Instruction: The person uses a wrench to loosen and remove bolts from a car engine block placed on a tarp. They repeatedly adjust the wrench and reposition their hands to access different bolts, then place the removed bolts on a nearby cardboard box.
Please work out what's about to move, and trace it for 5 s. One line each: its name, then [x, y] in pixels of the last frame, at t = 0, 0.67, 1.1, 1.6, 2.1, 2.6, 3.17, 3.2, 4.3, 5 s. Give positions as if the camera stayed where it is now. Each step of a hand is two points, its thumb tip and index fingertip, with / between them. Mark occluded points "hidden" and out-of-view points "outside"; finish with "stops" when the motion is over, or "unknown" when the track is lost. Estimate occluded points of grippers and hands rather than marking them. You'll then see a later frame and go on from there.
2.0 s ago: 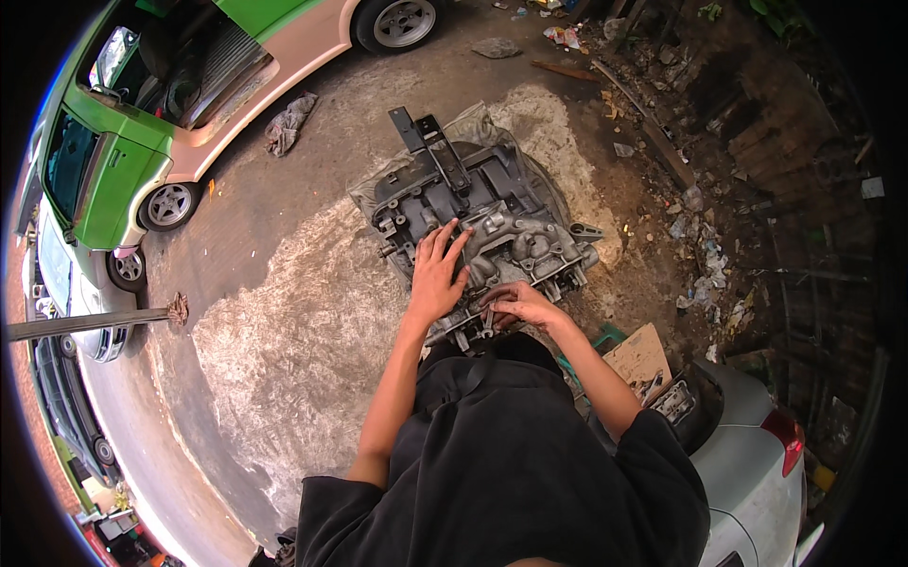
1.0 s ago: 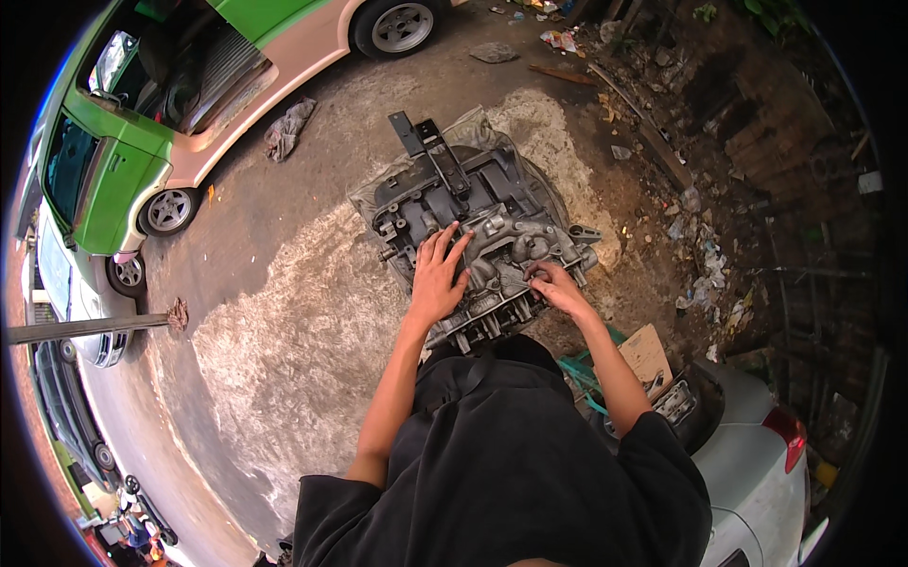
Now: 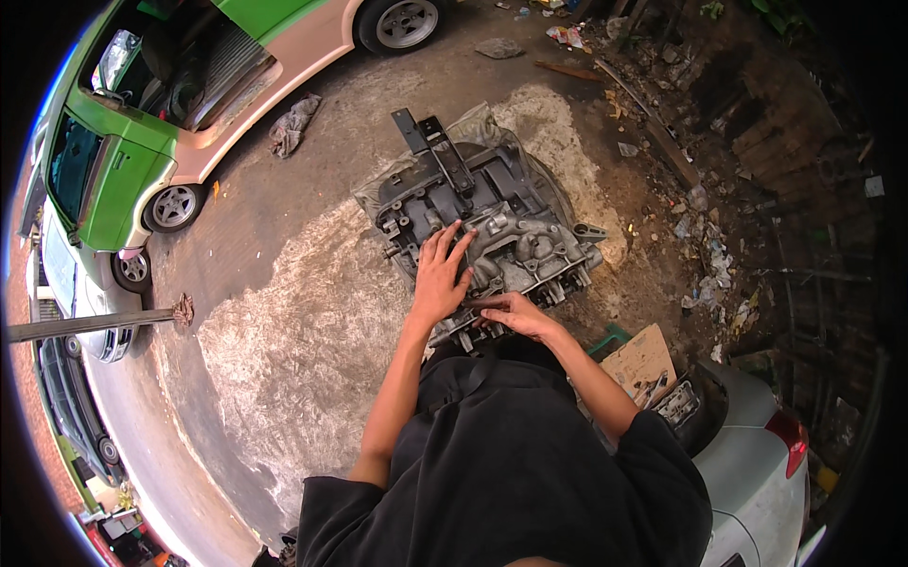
small metal wrench: [488, 306] [525, 290] [529, 275] [519, 292] [484, 310] [529, 282] [521, 273] [521, 273] [485, 315] [529, 279]
right hand: [480, 313]/[467, 303] [521, 287]/[518, 286] [531, 279]/[531, 274] [521, 297]/[513, 298] [477, 309]/[469, 305] [535, 288]/[530, 278] [524, 276]/[519, 275] [522, 276]/[518, 274] [490, 308]/[479, 307] [532, 283]/[531, 278]

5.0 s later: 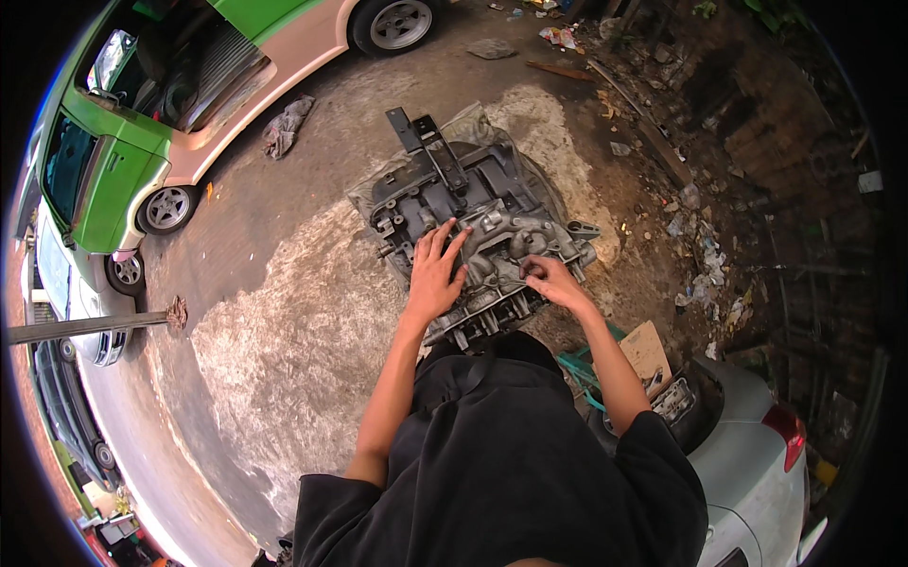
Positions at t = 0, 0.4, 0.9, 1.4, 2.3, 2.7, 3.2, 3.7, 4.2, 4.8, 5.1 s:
small metal wrench: [524, 276] [515, 269] [512, 269] [509, 301] [519, 299] [521, 287] [517, 295] [508, 303] [514, 289] [506, 299] [479, 302]
left hand: [464, 268]/[468, 228] [462, 268]/[466, 229] [460, 265]/[463, 228] [461, 254]/[467, 231] [466, 252]/[458, 247] [466, 253]/[458, 248] [465, 253]/[462, 246] [464, 252]/[461, 246] [465, 252]/[466, 244] [465, 251]/[484, 243] [465, 250]/[485, 242]
right hand: [527, 281]/[525, 275] [518, 275]/[519, 269] [514, 277]/[512, 269] [507, 303]/[512, 300] [515, 302]/[520, 298] [517, 290]/[519, 287] [510, 297]/[516, 295] [509, 305]/[513, 302] [513, 293]/[517, 289] [499, 302]/[506, 300] [482, 294]/[491, 297]

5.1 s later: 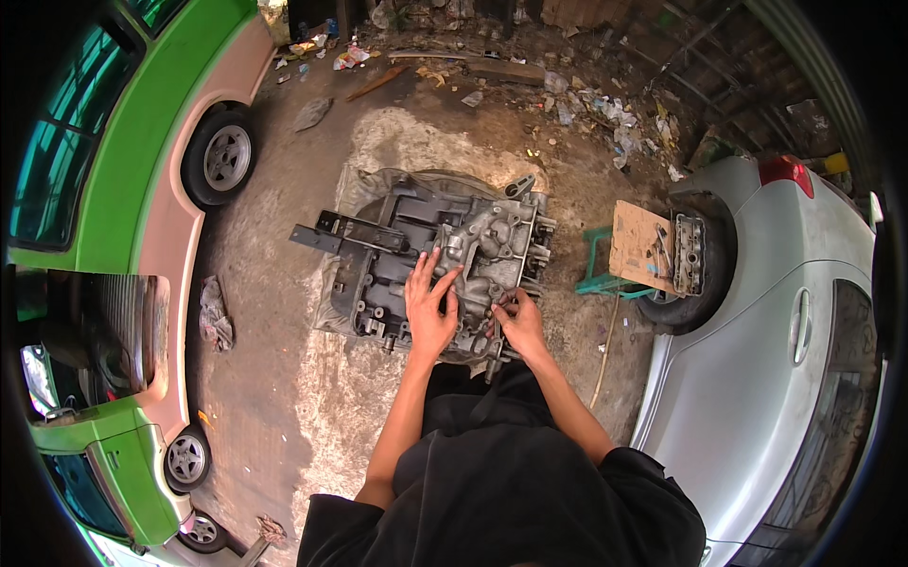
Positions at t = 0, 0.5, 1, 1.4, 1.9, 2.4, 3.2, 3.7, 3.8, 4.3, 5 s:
small metal wrench: [495, 315] [519, 286] [517, 270] [509, 267] [511, 281] [517, 302] [515, 268] [505, 269] [504, 269] [501, 272] [511, 305]
right hand: [492, 306]/[499, 302] [523, 286]/[524, 283] [517, 276]/[516, 272] [511, 273]/[508, 267] [513, 282]/[515, 278] [519, 310]/[518, 300] [518, 267]/[514, 266] [508, 264]/[502, 265] [508, 264]/[501, 266] [505, 269]/[500, 270] [516, 310]/[511, 296]

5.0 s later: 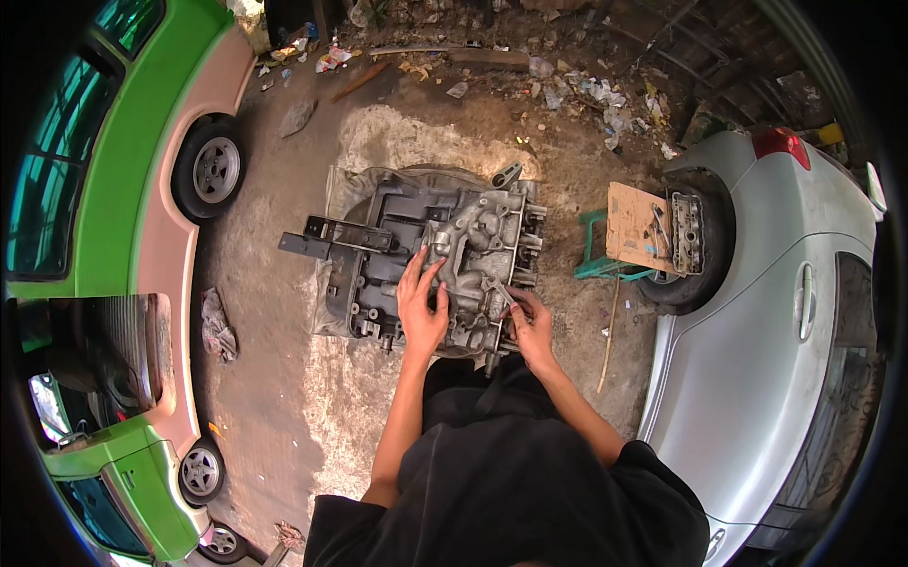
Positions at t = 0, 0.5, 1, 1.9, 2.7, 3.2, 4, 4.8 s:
small metal wrench: [506, 296] [508, 275] [501, 264] [508, 302] [497, 296] [493, 297] [510, 281] [500, 283]
right hand: [512, 302]/[506, 288] [517, 268]/[517, 269] [504, 260]/[504, 260] [515, 298]/[506, 297] [490, 287]/[496, 308] [490, 292]/[491, 310] [504, 277]/[525, 295] [491, 284]/[515, 297]

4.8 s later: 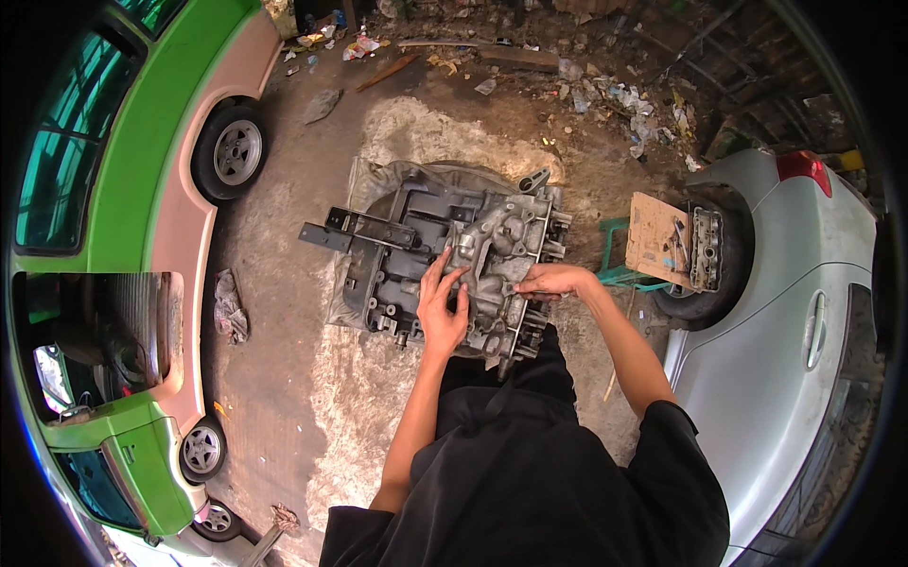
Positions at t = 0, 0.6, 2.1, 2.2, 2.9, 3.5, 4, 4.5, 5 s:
small metal wrench: [519, 288] [517, 291] [592, 326] [597, 326] [667, 344] [662, 274] [646, 267] [655, 261] [679, 259]
small dark bolt: hidden hidden hidden hidden hidden hidden [645, 259] [653, 255] [673, 250]
left hand: [463, 284]/[466, 267] [460, 284]/[454, 258] [542, 304]/[555, 278] [548, 307]/[561, 282] [660, 298]/[672, 275] [659, 259]/[668, 243] [641, 252]/[649, 240] [644, 251]/[652, 239] [671, 249]/[677, 244]
right hand: [511, 288]/[533, 302] [508, 291]/[526, 307] [589, 322]/[592, 346] [593, 325]/[596, 348] [670, 322]/[661, 342] [663, 267]/[654, 274] [643, 261]/[648, 270] [653, 253]/[657, 260] [673, 251]/[676, 257]

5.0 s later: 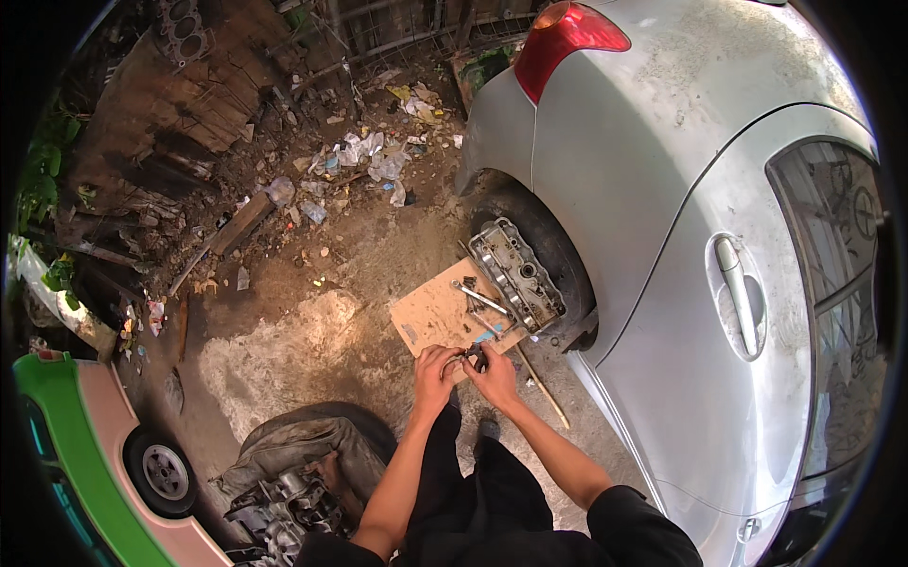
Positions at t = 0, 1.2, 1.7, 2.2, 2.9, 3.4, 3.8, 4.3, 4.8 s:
small metal wrench: [478, 356] [398, 530] [376, 536] [385, 531] [377, 531] [368, 534] [372, 531] stops
small dark bolt: [461, 356] [386, 538] [315, 547] [310, 524] stops
left hand: [455, 364]/[458, 350] [389, 545]/[376, 541] [320, 551]/[308, 545] [314, 529]/[307, 524] [318, 528]/[312, 521] [316, 525]/[314, 518] [315, 525]/[308, 516] [312, 524]/[305, 517] [312, 522]/[300, 514]
right hand: [462, 360]/[475, 351] [392, 543]/[391, 528] [369, 542]/[368, 534] [380, 534]/[381, 528] [370, 530]/[370, 523] [362, 537]/[361, 530] [368, 535]/[368, 532] stops

